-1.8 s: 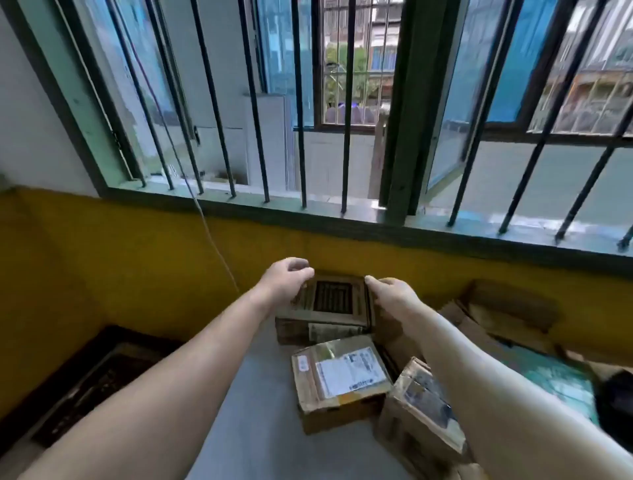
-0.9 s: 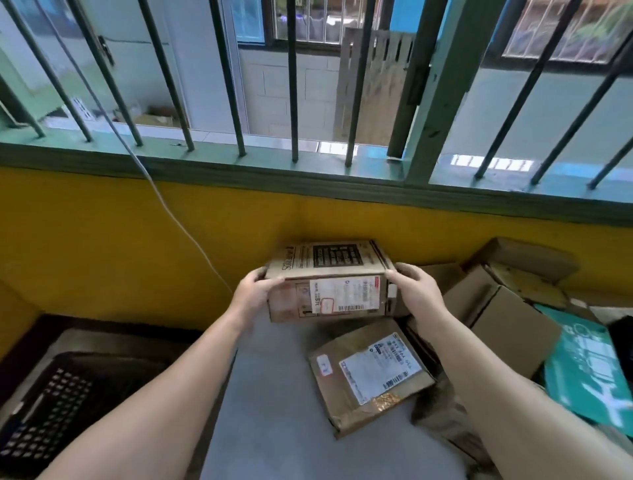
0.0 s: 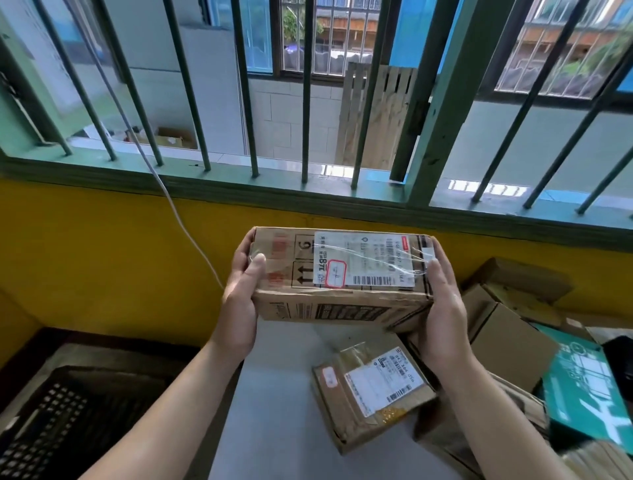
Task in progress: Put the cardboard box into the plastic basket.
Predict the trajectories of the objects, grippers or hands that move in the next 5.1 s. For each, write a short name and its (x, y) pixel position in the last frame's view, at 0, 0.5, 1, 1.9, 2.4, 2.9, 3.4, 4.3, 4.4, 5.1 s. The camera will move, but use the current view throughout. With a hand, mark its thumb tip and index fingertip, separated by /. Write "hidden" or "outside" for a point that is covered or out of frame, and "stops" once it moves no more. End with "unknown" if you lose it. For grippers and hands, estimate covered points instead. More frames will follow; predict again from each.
SilkGarden printed cardboard box: (341, 274) hidden hidden outside outside outside (32, 404) (95, 413) (89, 412) outside

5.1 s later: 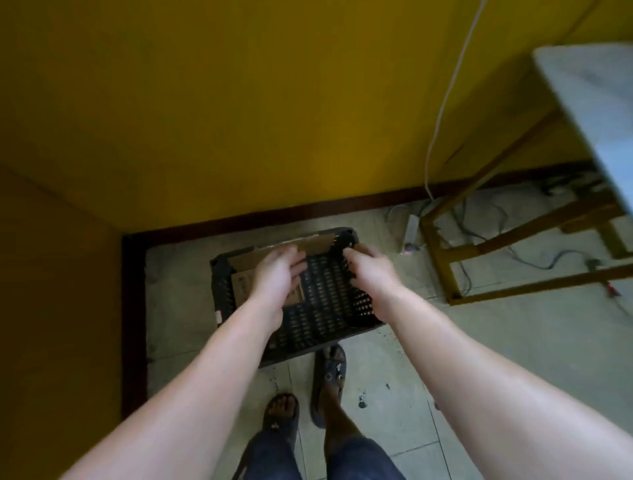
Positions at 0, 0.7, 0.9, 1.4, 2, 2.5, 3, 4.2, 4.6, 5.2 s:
left hand: (295, 249)/(301, 246) outside outside outside outside outside outside outside unknown
right hand: (346, 249)/(348, 243) outside outside outside outside outside outside outside unknown

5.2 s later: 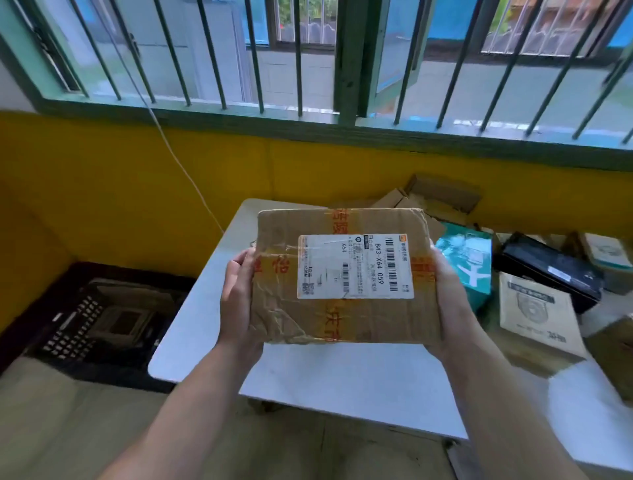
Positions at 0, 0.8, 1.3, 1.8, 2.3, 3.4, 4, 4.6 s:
cardboard box with crossed orange printed tape: (344, 276) (5, 320) (15, 264) (28, 257) (94, 297) (152, 327) stops
left hand: (251, 254)/(270, 252) outside outside (13, 235)/(23, 224) (75, 298)/(82, 302) (137, 330)/(140, 334) (89, 275)/(98, 278) (92, 233)/(108, 239)
right hand: (423, 240)/(389, 251) (57, 269)/(54, 285) (19, 233)/(69, 238) (33, 255)/(64, 255) (87, 305)/(100, 311) (144, 341)/(149, 342) (99, 285)/(94, 283) (96, 250)/(93, 248)

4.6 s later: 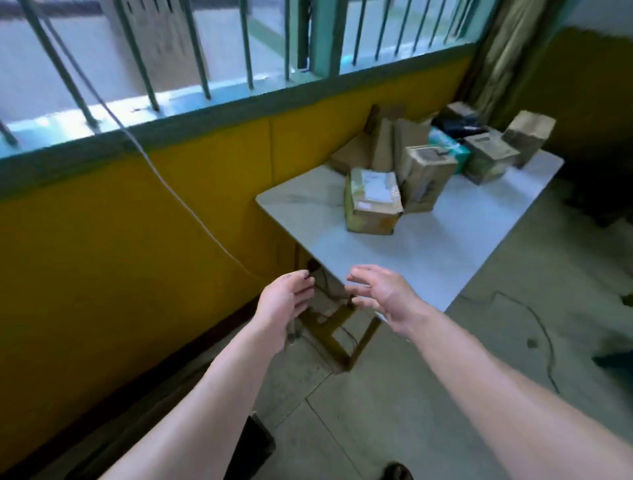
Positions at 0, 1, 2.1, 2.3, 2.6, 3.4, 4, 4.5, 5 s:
small cardboard box with white label and yellow tape: (373, 201) (373, 201) (401, 175) (421, 153) (435, 142) (383, 225) (355, 423) outside outside
left hand: (304, 275)/(311, 272) (375, 188)/(355, 183) (443, 182)/(410, 176) (469, 169)/(427, 158) (482, 164)/(440, 149) (438, 232)/(398, 261) outside outside outside
right hand: (352, 271)/(348, 271) (429, 208)/(423, 210) (455, 170)/(446, 164) (485, 156)/(480, 144) (506, 145)/(491, 136) (475, 189)/(437, 193) (370, 358)/(348, 357) (220, 436)/(206, 428) (162, 478)/(159, 458)

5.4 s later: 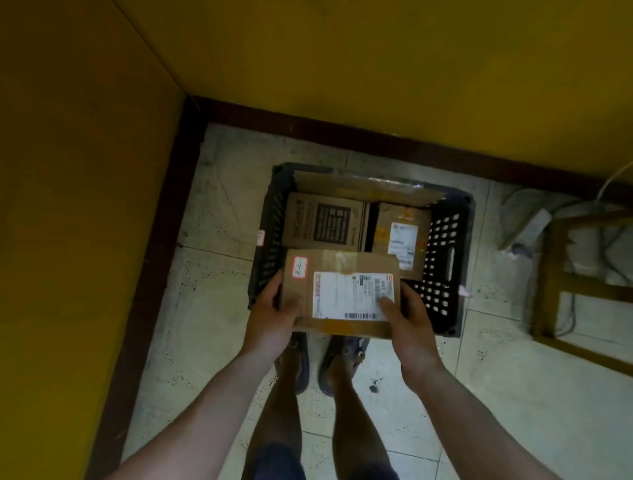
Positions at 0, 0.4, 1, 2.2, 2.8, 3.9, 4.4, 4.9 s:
small cardboard box with white label and yellow tape: (341, 293) (325, 273) (312, 276) (324, 300) hidden hidden hidden hidden
left hand: (303, 292)/(299, 264) (302, 268)/(297, 256) (298, 265)/(294, 260) (416, 277)/(427, 268) unknown
right hand: (380, 298)/(385, 280) (349, 281)/(350, 269) (337, 274)/(335, 278) (463, 299)/(449, 294) unknown

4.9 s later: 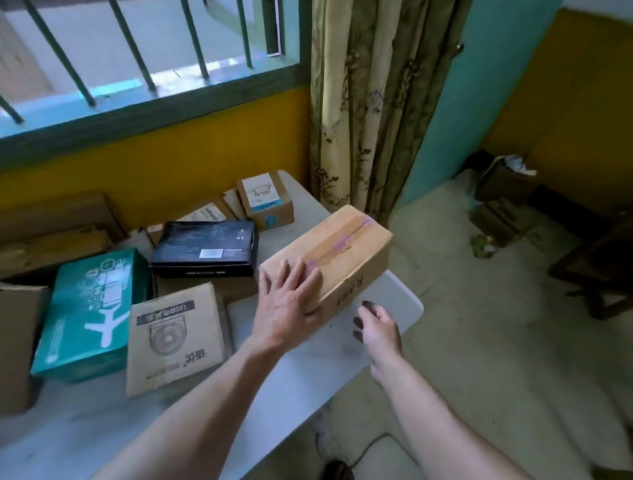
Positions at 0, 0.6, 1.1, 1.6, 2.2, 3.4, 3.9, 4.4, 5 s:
long BABI cardboard box: (328, 262) (278, 230) (214, 242) (117, 226) (8, 284) hidden hidden hidden outside
left hand: (324, 306)/(317, 268) (219, 270)/(234, 261) (137, 262)/(165, 246) (29, 329)/(12, 262) outside unknown
right hand: (358, 308)/(355, 304) (312, 257)/(309, 258) (231, 273)/(237, 252) (113, 301)/(154, 243) outside/(55, 305) unknown

